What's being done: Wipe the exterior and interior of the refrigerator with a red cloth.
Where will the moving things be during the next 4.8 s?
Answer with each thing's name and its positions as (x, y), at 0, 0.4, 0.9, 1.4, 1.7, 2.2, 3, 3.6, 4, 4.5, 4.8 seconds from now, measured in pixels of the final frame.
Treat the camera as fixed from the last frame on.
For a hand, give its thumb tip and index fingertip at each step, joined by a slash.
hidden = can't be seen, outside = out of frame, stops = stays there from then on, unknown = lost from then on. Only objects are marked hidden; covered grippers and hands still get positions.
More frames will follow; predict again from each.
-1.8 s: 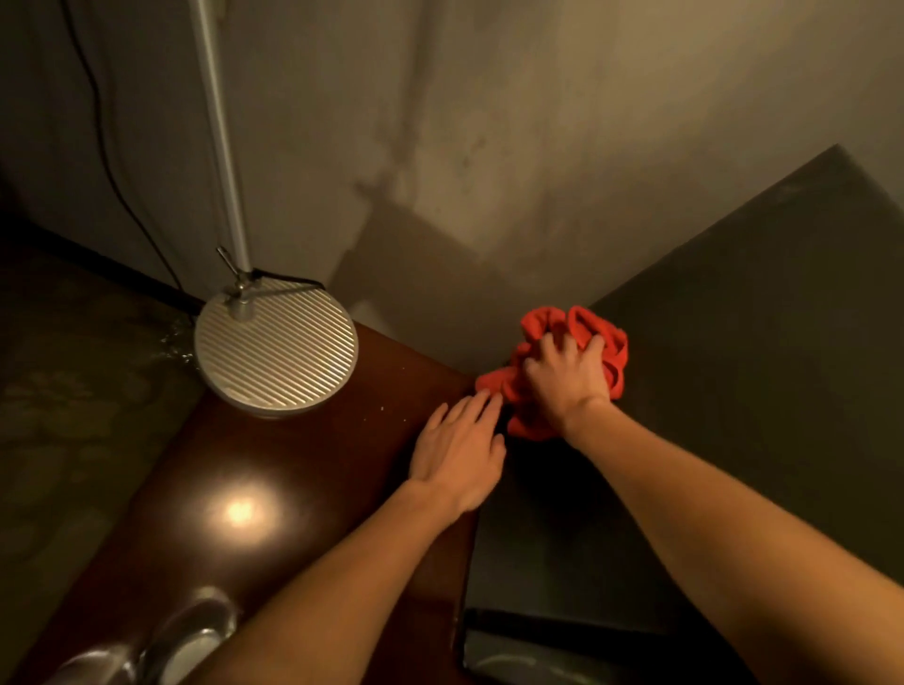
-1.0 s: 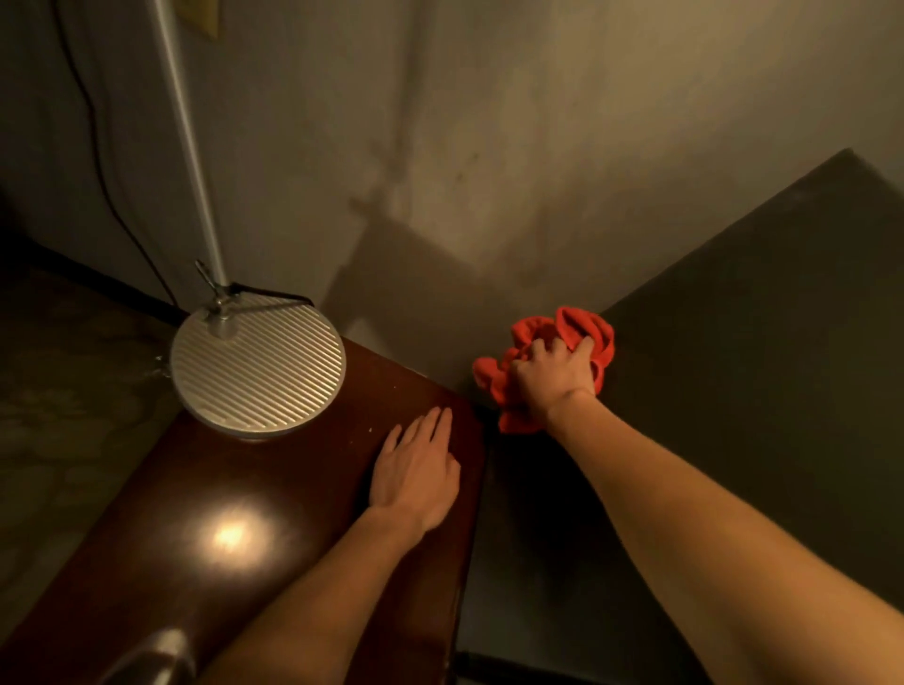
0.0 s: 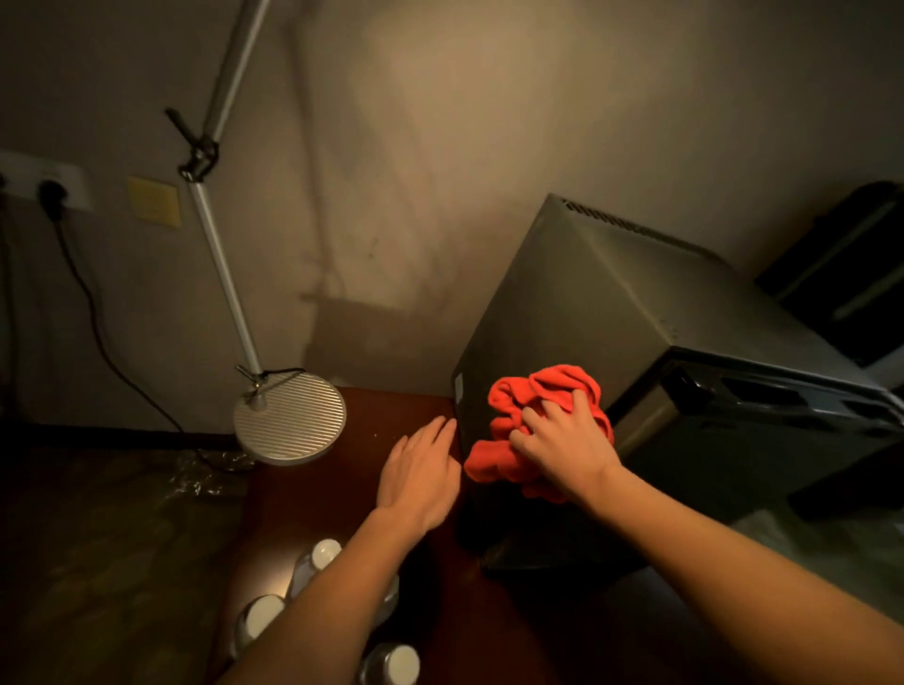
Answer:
red cloth: (537, 417) (516, 460) (420, 485) (422, 531) (435, 536) (489, 461) (593, 506) (626, 524) (708, 664) outside outside
mini fridge door: (713, 473) (713, 473) (713, 473) (713, 473) (713, 473) (713, 473) (713, 473) (735, 504) (742, 616) outside (870, 661)
left hand: (451, 451)/(451, 407) (420, 449)/(421, 406) (401, 452)/(401, 416) (413, 470)/(411, 435) (434, 485)/(428, 457) (523, 464)/(491, 433) (611, 466)/(575, 429) (646, 493)/(596, 445) (741, 639)/(688, 566) outside/(845, 627) outside
right hand: (544, 480)/(538, 462) (513, 514)/(498, 463) (419, 504)/(411, 457) (419, 541)/(416, 501) (425, 545)/(428, 500) (478, 477)/(500, 409) (735, 420)/(732, 389) (758, 424)/(747, 426) outside outside outside

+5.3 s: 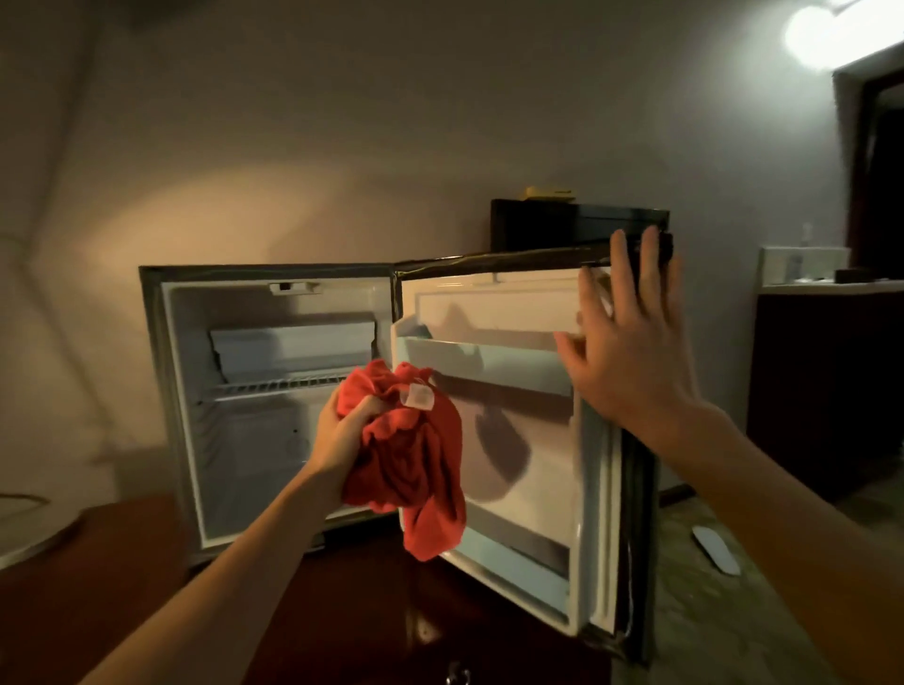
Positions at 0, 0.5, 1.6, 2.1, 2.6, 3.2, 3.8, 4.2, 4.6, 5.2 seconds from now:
red cloth: (404, 452) (402, 495) (395, 496) (397, 482) (398, 456) (386, 442) (170, 422) (164, 530) (172, 525) (163, 411)
mini fridge door: (523, 438) (537, 389) stops
left hand: (388, 409)/(394, 396) (387, 450)/(395, 432) (390, 454)/(380, 442) (394, 444)/(390, 434) (379, 447)/(393, 417) (323, 471)/(339, 460) (126, 507)/(125, 495) (112, 538)/(111, 524) (128, 534)/(132, 516) (128, 469)/(131, 452)
right hand: (564, 330)/(589, 274) (489, 449)/(513, 377) (483, 473)/(505, 426) (409, 497)/(413, 434) (369, 474)/(387, 411) (384, 452)/(397, 404) (179, 415)/(141, 384) (169, 555)/(162, 534) (175, 528)/(174, 531) (151, 403)/(134, 401)

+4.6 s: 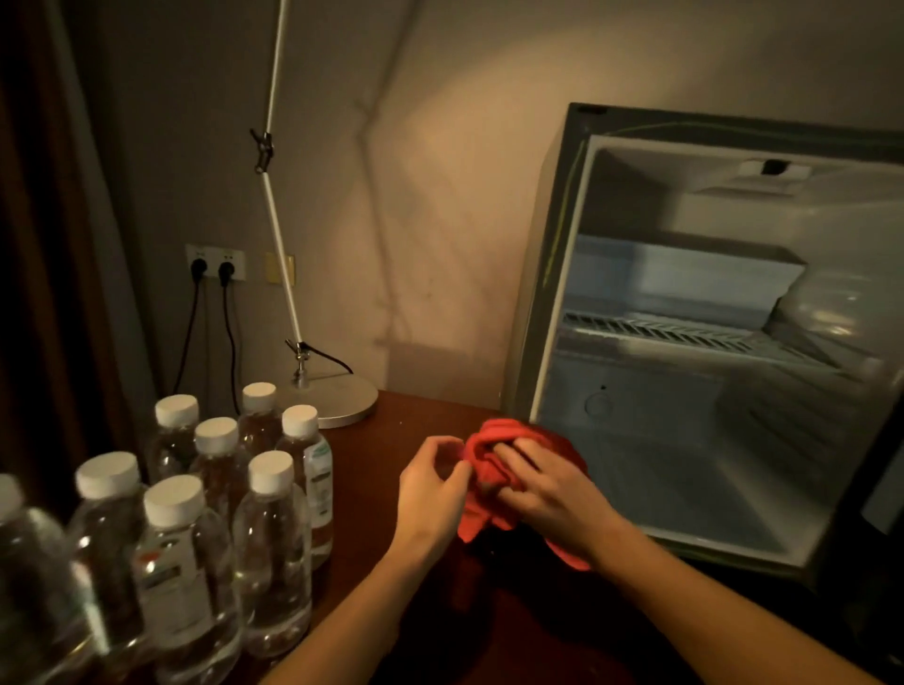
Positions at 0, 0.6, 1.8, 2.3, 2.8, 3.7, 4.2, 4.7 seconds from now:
red cloth: (501, 473) (543, 332) (785, 227) (825, 201) outside outside outside outside
left hand: (461, 467)/(467, 447) (486, 394)/(494, 374) (645, 266)/(641, 219) (713, 246)/(718, 158) (779, 256)/(804, 148) (794, 255)/(825, 136) (808, 275)/(831, 154) (797, 279)/(830, 155)
right hand: (507, 481)/(499, 480) (533, 317)/(511, 307) (787, 186)/(800, 128) (813, 140)/(826, 83) outside outside unknown

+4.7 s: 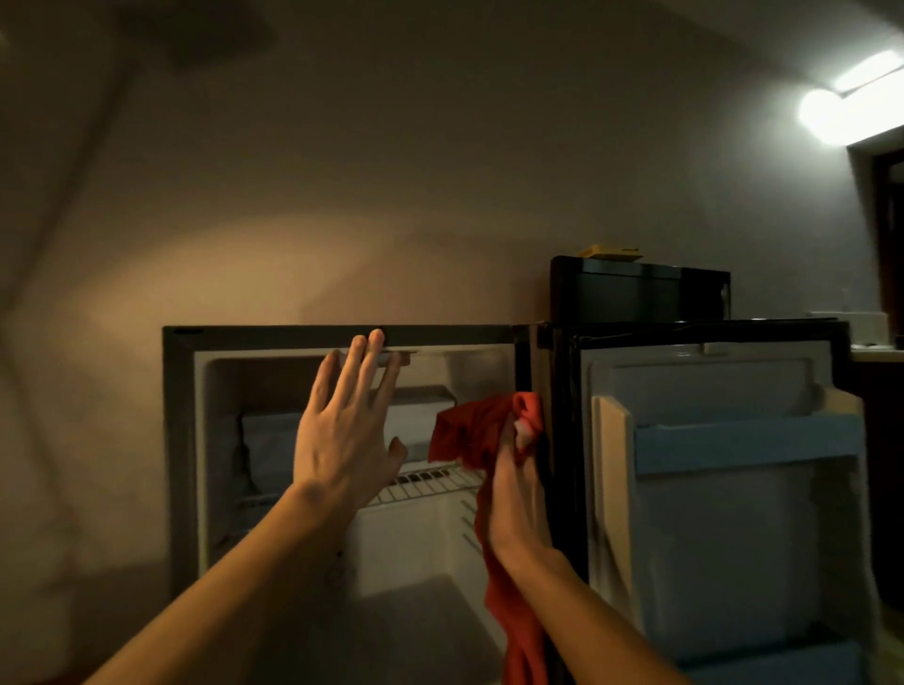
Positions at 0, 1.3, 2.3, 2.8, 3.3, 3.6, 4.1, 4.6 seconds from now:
red cloth: (490, 466) (498, 513) (500, 633) (498, 592) (494, 656) (494, 637) outside outside
left hand: (413, 436)/(395, 347) (402, 571)/(385, 483) (413, 576)/(390, 486) (420, 571)/(387, 485) (424, 567)/(388, 483) (420, 570)/(386, 485) (425, 573)/(388, 488) (418, 581)/(388, 491)
right hand: (487, 435)/(494, 404) (494, 498)/(486, 482) (508, 629)/(517, 588) (490, 591)/(514, 526) outside/(521, 604) (496, 668)/(528, 582) outside/(519, 645) outside/(499, 665)

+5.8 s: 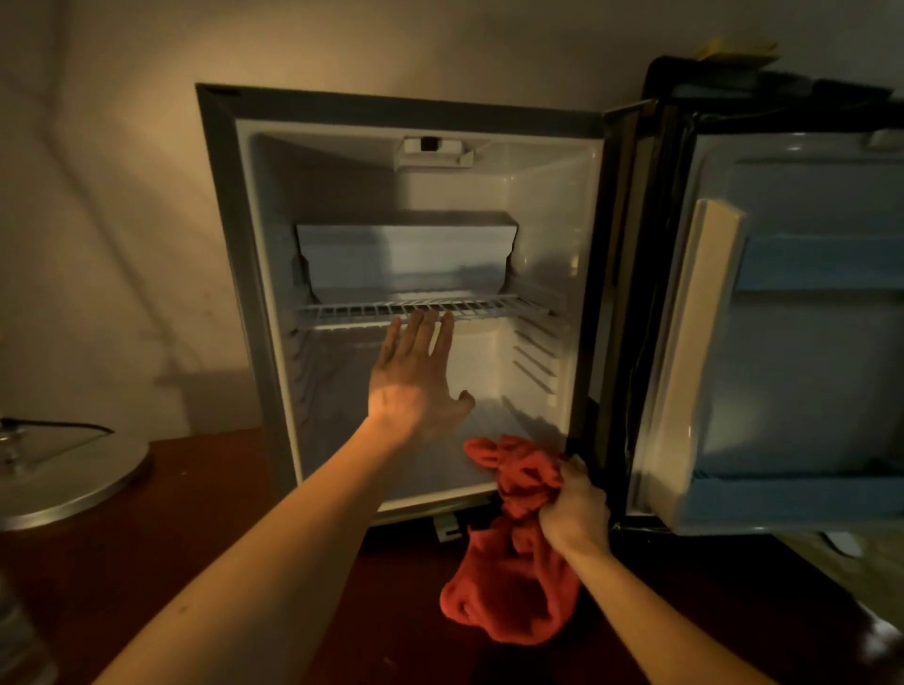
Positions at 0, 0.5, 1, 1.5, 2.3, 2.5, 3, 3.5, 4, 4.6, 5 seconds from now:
red cloth: (517, 544) (435, 544) (433, 545) (420, 539) (366, 563) (380, 557) (320, 593) (299, 553) (312, 559) (481, 567) (680, 484)
left hand: (474, 386)/(448, 302) (470, 386)/(447, 303) (443, 381)/(437, 303) (388, 401)/(393, 333) (329, 432)/(328, 357) (319, 433)/(320, 361) (241, 430)/(262, 364) (195, 477)/(206, 391) (260, 482)/(271, 408) (401, 448)/(409, 386) (564, 385)/(554, 303)
right hand: (546, 494)/(538, 468) (435, 490)/(479, 466) (414, 491)/(447, 462) (414, 513)/(479, 475) (346, 513)/(414, 477) (377, 517)/(449, 493) (319, 542)/(363, 472) (349, 627)/(336, 590) (322, 603)/(314, 585) (509, 575)/(466, 532) (659, 471)/(658, 419)

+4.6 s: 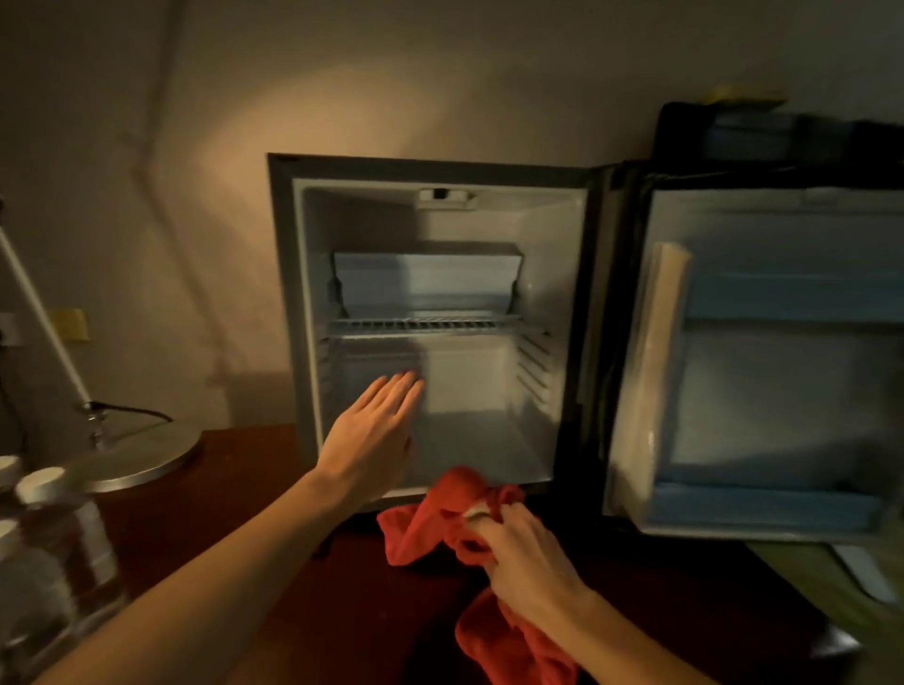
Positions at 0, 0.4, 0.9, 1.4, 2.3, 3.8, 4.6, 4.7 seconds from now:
red cloth: (466, 544) (627, 476) (644, 328) (615, 339) (604, 414) (591, 525) (602, 546) (592, 540)
left hand: (404, 437)/(415, 388) (539, 391)/(533, 323) (575, 266)/(574, 221) (560, 265)/(556, 217) (545, 303)/(531, 254) (592, 359)/(601, 313) (600, 413)/(607, 350) (595, 409)/(621, 350)
right hand: (489, 552)/(456, 514) (612, 465)/(610, 420) (604, 287)/(628, 239) (621, 256)/(615, 206) (607, 345)/(593, 308) (570, 510)/(576, 472) (594, 508)/(570, 512) (576, 515)/(560, 501)

